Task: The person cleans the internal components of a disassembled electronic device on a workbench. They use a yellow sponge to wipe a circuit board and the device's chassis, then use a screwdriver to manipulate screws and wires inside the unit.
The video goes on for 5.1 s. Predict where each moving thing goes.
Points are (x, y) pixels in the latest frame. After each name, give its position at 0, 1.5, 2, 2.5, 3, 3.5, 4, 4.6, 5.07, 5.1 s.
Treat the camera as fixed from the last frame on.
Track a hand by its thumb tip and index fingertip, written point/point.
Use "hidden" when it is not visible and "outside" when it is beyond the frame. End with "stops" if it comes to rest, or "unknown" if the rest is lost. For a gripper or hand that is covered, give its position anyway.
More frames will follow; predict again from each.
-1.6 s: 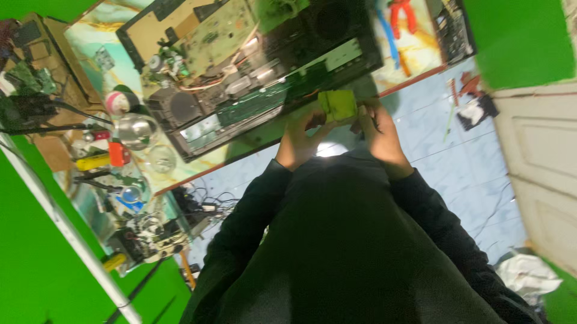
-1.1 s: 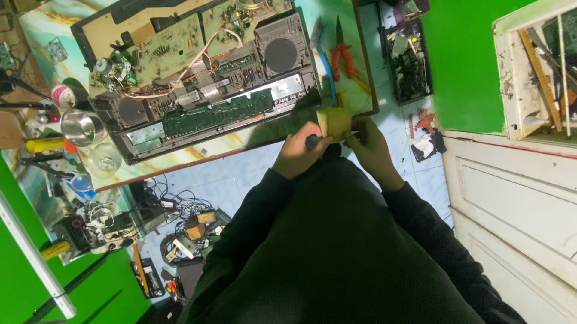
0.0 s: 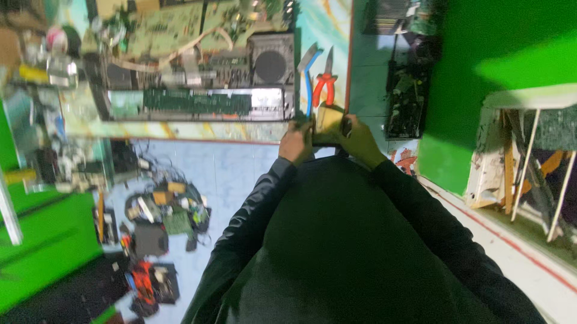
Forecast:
yellow sponge: (329, 123) (311, 123) stops
long narrow green circuit board: (197, 103) (197, 103) (195, 104) (202, 103) (203, 96) (170, 77) (172, 68) (184, 36) stops
left hand: (311, 130)/(312, 123) (133, 209)/(129, 201) (121, 145)/(115, 135) (143, 111)/(139, 95) (143, 103)/(149, 90) (103, 81)/(93, 57) (129, 74)/(114, 40) (150, 52)/(136, 16) (156, 47)/(147, 17) (157, 47)/(149, 18)
right hand: (337, 130)/(345, 118) (158, 180)/(156, 174) (173, 125)/(163, 97) (183, 113)/(176, 86) (173, 102)/(171, 94) (142, 73)/(136, 65) (118, 56)/(112, 30) (155, 38)/(141, 7) (158, 39)/(151, 12) (156, 39)/(150, 13)

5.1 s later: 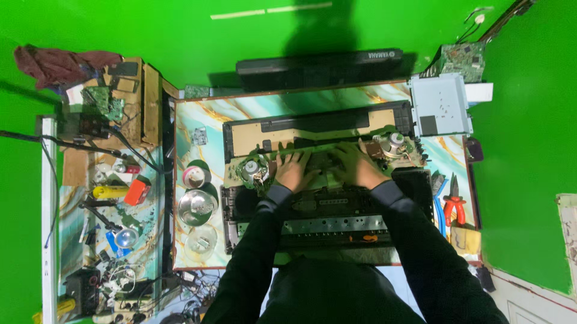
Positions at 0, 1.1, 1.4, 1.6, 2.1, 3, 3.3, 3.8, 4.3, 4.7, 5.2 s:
left hand: (316, 174)/(308, 149) (297, 258)/(293, 256) (314, 297)/(313, 290) (337, 320)/(333, 322) outside outside outside (419, 300)/(414, 295) (475, 237)/(473, 229) (440, 212)/(433, 201) (423, 215)/(422, 209)
right hand: (333, 170)/(331, 149) (364, 262)/(356, 263) (387, 293)/(375, 295) (422, 322)/(410, 319) outside outside outside (469, 314)/(458, 311) (480, 245)/(476, 239) (433, 228)/(439, 205) (423, 228)/(424, 214)

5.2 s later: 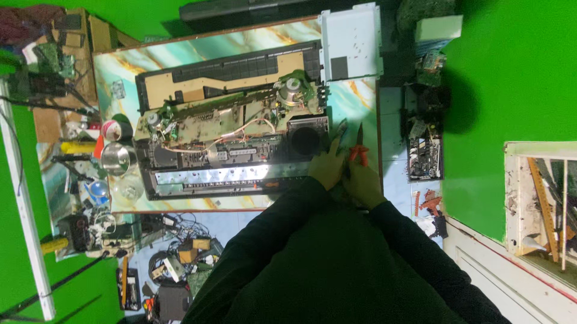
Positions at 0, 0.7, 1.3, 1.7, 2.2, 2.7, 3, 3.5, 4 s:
left hand: (340, 165)/(339, 158) (340, 160)/(343, 153) (336, 160)/(336, 157) (336, 169)/(340, 153) (342, 170)/(342, 142) (346, 172)/(344, 143) (345, 168)/(333, 143) (354, 170)/(346, 163) (347, 173)/(348, 168)
right hand: (343, 177)/(347, 163) (344, 176)/(346, 168) (345, 163)/(349, 151) (355, 156)/(359, 149) (352, 155)/(353, 155) (346, 154)/(348, 154) (347, 154)/(352, 155) (350, 152)/(357, 150) (351, 171)/(346, 153)

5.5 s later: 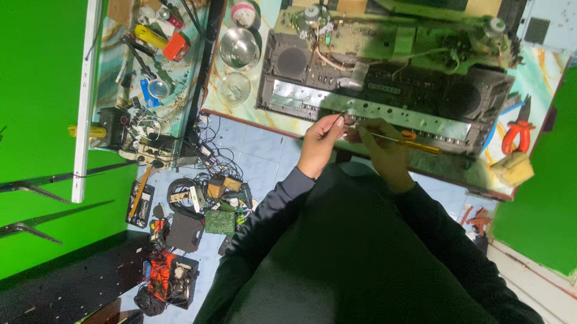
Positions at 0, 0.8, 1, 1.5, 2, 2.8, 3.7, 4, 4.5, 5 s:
yellow-handled screwdriver: (401, 141) (408, 98) (402, 95) (391, 101) (418, 112) (514, 126) (489, 113) (486, 115) (487, 114) (491, 114)
left hand: (339, 123)/(345, 119) (347, 80)/(344, 87) (348, 74)/(344, 83) (343, 68)/(344, 69) (373, 73)/(371, 81) (455, 103)/(456, 101) (455, 94)/(453, 80) (449, 97)/(451, 84) (441, 104)/(443, 83) (433, 105)/(439, 90)
right hand: (362, 133)/(359, 129) (364, 87)/(362, 87) (362, 82)/(362, 82) (356, 83)/(355, 83) (384, 91)/(384, 90) (471, 111)/(470, 109) (469, 95)/(469, 95) (468, 96)/(468, 96) (471, 96)/(471, 95) (472, 96)/(473, 95)

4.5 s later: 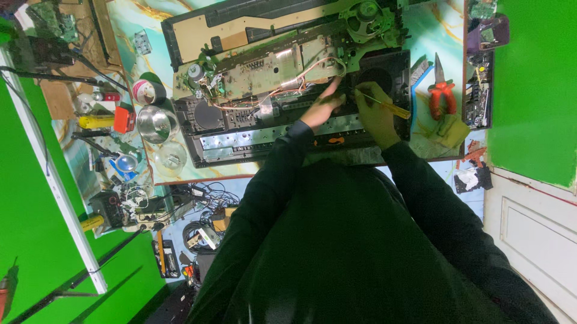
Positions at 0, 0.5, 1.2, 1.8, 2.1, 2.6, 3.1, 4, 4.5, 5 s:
yellow-handled screwdriver: (380, 103) (384, 101) (383, 97) (378, 99) (375, 101) (359, 100) (359, 96) (357, 85) (361, 84) (361, 79)
left hand: (343, 98)/(339, 73) (338, 101)/(340, 81) (341, 101)/(330, 86) (340, 99)/(334, 87) (342, 101)/(334, 90) (342, 102)/(335, 91) (346, 98)/(342, 88) (351, 92)/(351, 78) (357, 88)/(350, 78) (359, 84)/(351, 73)
right hand: (357, 91)/(359, 88) (357, 92)/(360, 88) (356, 91)/(360, 88) (352, 96)/(355, 91) (350, 97)/(353, 94) (348, 100)/(349, 96) (352, 94)/(352, 88) (358, 93)/(360, 81) (356, 88)/(357, 78) (362, 84)/(357, 70)

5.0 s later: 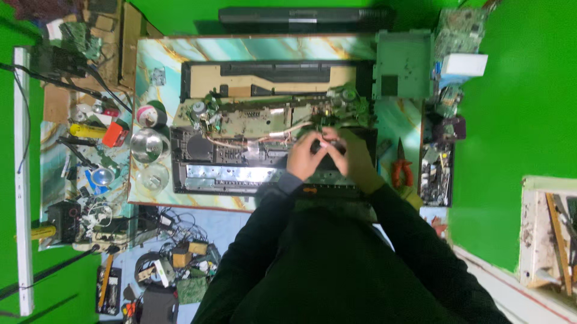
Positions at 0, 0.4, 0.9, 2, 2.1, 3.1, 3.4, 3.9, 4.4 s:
left hand: (326, 146)/(321, 136) (333, 147)/(327, 138) (332, 147)/(330, 129) (334, 147)/(338, 131) (337, 145)/(338, 129) (336, 146)/(339, 132) (337, 143)/(334, 128) (335, 147)/(338, 138) (337, 150)/(337, 143)
right hand: (325, 146)/(323, 134) (327, 144)/(327, 137) (328, 142)/(329, 133) (334, 142)/(333, 130) (334, 144)/(331, 132) (331, 141)/(331, 129) (331, 141)/(333, 133) (337, 141)/(335, 128) (337, 144)/(333, 130)

